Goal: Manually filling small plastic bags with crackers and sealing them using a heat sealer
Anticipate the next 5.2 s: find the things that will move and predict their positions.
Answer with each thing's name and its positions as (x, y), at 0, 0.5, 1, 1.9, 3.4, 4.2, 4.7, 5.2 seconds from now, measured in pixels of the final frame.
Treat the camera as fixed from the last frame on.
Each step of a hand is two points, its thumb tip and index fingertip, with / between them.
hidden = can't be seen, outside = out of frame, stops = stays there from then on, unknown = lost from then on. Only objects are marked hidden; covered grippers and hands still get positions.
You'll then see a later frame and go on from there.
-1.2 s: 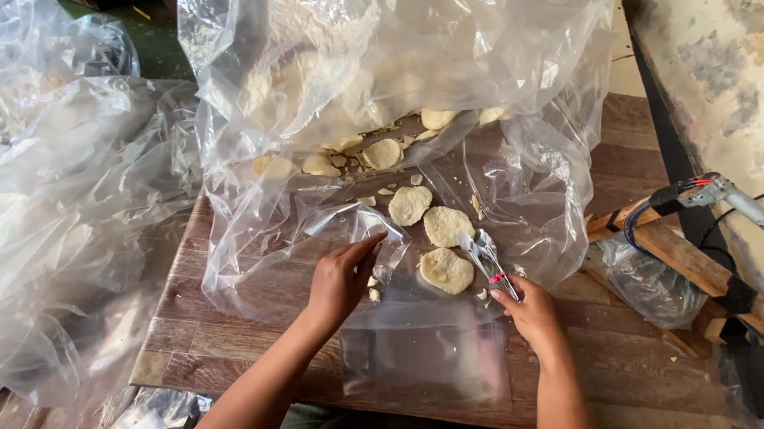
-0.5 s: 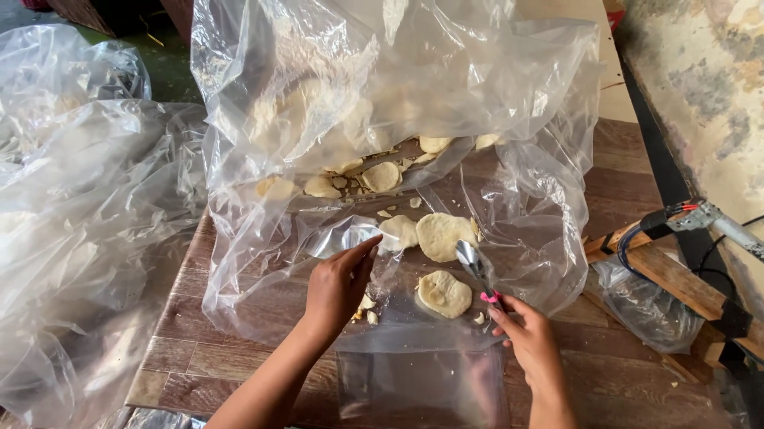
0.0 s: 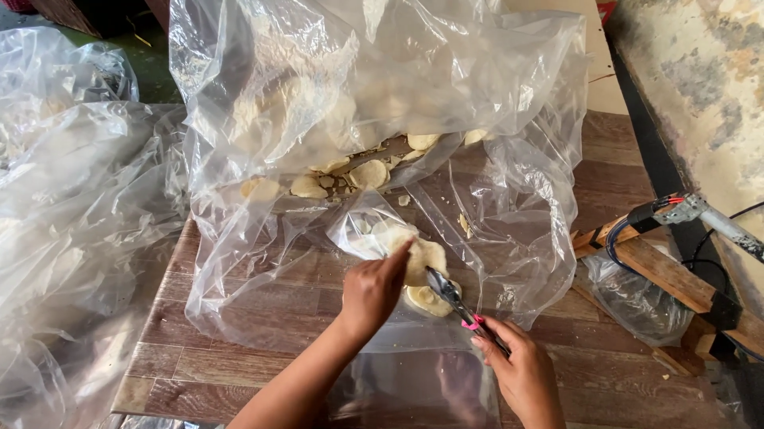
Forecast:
metal tongs with pink band: (463, 312) (484, 319) (471, 316) (459, 249) (460, 281) (440, 284) (470, 249) (356, 209)
small clear plastic bag: (370, 234) (362, 253) (363, 259) (350, 239) (380, 256) (366, 264) (319, 248) (306, 291)
round pale cracker: (421, 260) (366, 256) hidden hidden hidden hidden hidden hidden
round pale cracker: (427, 299) (427, 299) (428, 286) (360, 230) (394, 264) hidden hidden hidden
round pale cracker: (398, 236) (398, 236) (398, 236) (398, 236) (416, 238) (375, 250) (312, 234) (294, 264)
left hand: (405, 259)/(407, 240) (362, 243)/(369, 229) (373, 247)/(376, 233) (332, 210)/(345, 196) (389, 228)/(394, 209) (354, 242)/(356, 206) (337, 258)/(316, 216) (284, 267)/(290, 256)
right hand: (475, 341)/(480, 321) (499, 341)/(508, 315) (489, 341)/(497, 321) (466, 275)/(474, 257) (486, 314)/(495, 281) (467, 318)/(473, 282) (480, 282)/(482, 248) (372, 225)/(373, 203)

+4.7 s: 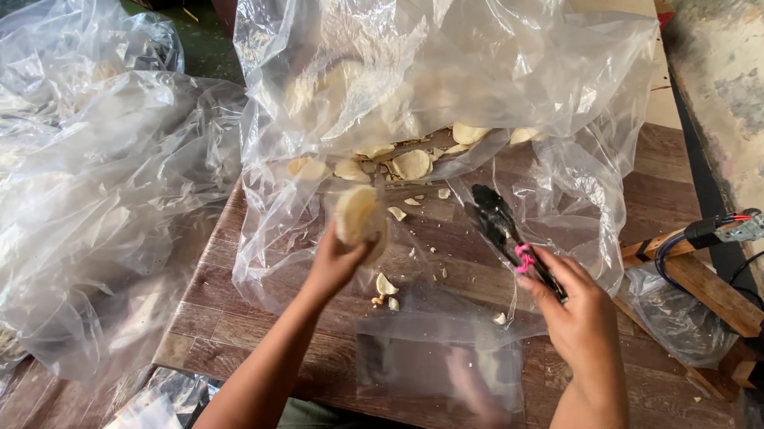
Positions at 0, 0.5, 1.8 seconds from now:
metal tongs with pink band: (513, 243) (395, 194) (527, 283)
small clear plastic bag: (359, 226) (340, 268) (377, 287)
round pale cracker: (356, 212) (334, 242) hidden
round pale cracker: (351, 170) (351, 170) (448, 276)
left hand: (377, 239)/(359, 195) (322, 242)/(326, 232) (394, 262)/(404, 251)
right hand: (520, 277)/(525, 244) (410, 211)/(412, 190) (559, 305)/(544, 282)

